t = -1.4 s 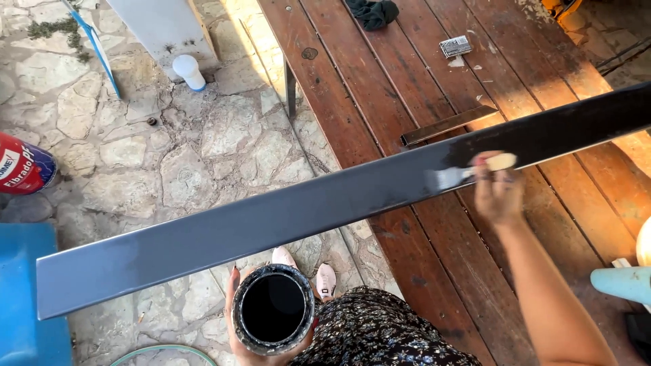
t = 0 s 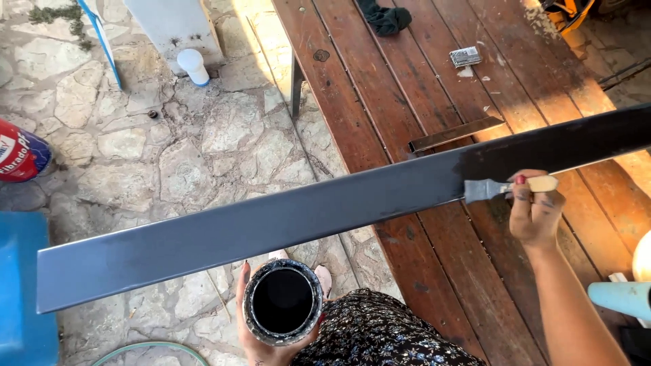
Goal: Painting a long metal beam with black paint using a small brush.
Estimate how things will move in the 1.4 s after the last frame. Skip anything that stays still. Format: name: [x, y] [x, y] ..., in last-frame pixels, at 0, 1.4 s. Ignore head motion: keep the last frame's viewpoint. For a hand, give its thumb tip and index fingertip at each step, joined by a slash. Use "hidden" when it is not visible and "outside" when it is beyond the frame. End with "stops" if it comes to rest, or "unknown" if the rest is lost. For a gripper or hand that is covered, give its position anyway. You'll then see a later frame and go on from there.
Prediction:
small paintbrush with wooden handle: [509, 187] [469, 204]
right hand: [518, 179]/[508, 180] [482, 195]/[482, 195]

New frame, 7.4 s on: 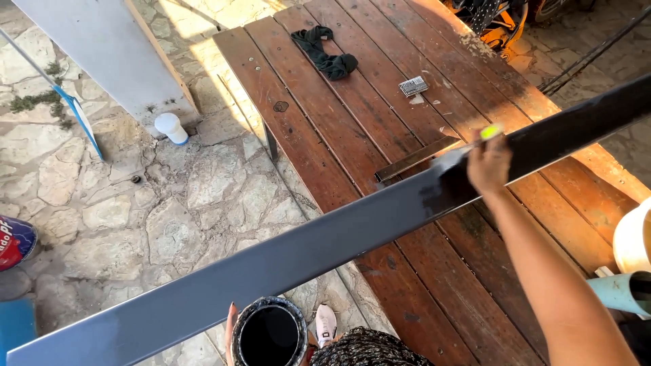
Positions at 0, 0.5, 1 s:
small paintbrush with wooden handle: [468, 148] [470, 224] [370, 316]
open can of black paint: [270, 333] [321, 314] [336, 327]
left hand: [252, 337]/[230, 316] [344, 338]/[281, 282] [360, 345]/[291, 302]
right hand: [475, 132]/[476, 132] [493, 204]/[500, 212] [369, 309]/[371, 302]

